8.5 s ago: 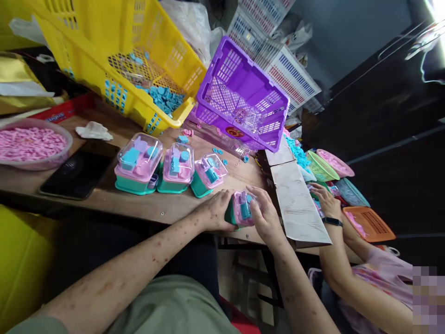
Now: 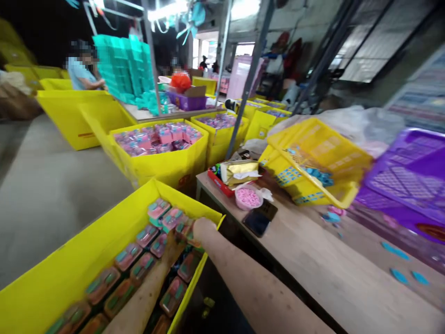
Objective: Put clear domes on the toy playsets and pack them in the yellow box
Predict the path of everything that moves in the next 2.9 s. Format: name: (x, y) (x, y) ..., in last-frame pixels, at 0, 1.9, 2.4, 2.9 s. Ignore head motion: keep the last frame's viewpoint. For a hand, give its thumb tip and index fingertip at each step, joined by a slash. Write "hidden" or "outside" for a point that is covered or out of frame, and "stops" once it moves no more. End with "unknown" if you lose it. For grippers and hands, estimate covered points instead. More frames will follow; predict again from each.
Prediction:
right hand: (190, 239)/(193, 232) outside outside outside

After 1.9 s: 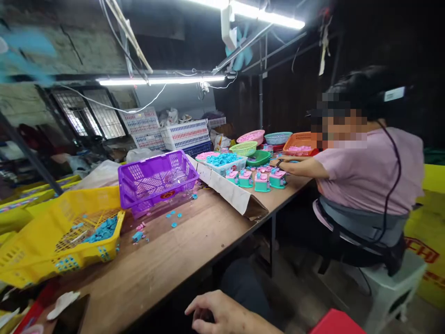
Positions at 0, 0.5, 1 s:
right hand: (194, 332)/(182, 316) (197, 325)/(187, 318) (205, 311)/(197, 307)

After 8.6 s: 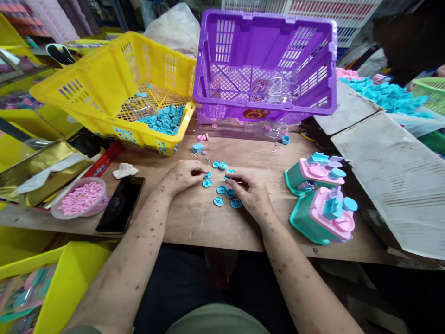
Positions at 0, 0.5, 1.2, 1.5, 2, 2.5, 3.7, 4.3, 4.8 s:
handful of blue discs: (213, 173) (212, 170) (213, 169) (210, 169) (210, 170) (210, 169) (214, 168) (224, 167) (225, 159)
left hand: (204, 176)/(210, 174) (205, 172)/(211, 168) (202, 172)/(215, 172) (202, 171)/(207, 171) (203, 170)/(207, 170) (203, 171)/(207, 170) (210, 162)/(215, 162) (219, 164)/(226, 167) (225, 150)/(223, 146)
right hand: (226, 179)/(224, 177) (208, 180)/(203, 181) (209, 180)/(206, 182) (208, 180)/(207, 181) (210, 178)/(209, 177) (208, 182)/(206, 185) (221, 176)/(222, 171) (219, 169)/(225, 166) (227, 164)/(229, 158)

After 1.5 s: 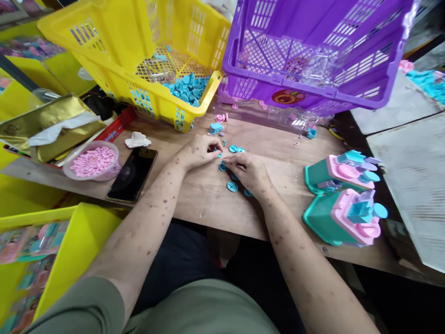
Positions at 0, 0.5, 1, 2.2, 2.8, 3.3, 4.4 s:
handful of blue discs: (227, 152) (226, 154) (226, 153) (235, 149) (250, 148) (256, 137) (272, 141)
left hand: (218, 153)/(223, 154) (219, 152)/(224, 153) (219, 153)/(223, 153) (228, 144)/(234, 145) (239, 147)/(246, 152) (253, 131)/(250, 127) (259, 147)/(265, 146)
right hand: (223, 163)/(222, 164) (226, 162)/(225, 161) (224, 165)/(221, 169) (237, 162)/(238, 157) (240, 152)/(246, 151) (252, 148)/(252, 143) (266, 142)/(263, 136)

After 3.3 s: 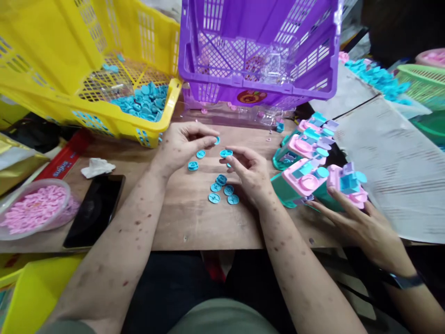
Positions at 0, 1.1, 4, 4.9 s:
handful of blue discs: (221, 151) (236, 154) (225, 180) (211, 148)
pink and teal toy playset: (299, 183) (299, 183) (299, 183) (264, 207)
pink and teal toy playset: (341, 189) (341, 189) (341, 189) (304, 207)
left hand: (221, 141)/(218, 135) (230, 156)/(237, 153) (240, 214)/(246, 193) (270, 237)/(271, 165)
right hand: (225, 157)/(225, 150) (236, 150)/(234, 142) unknown

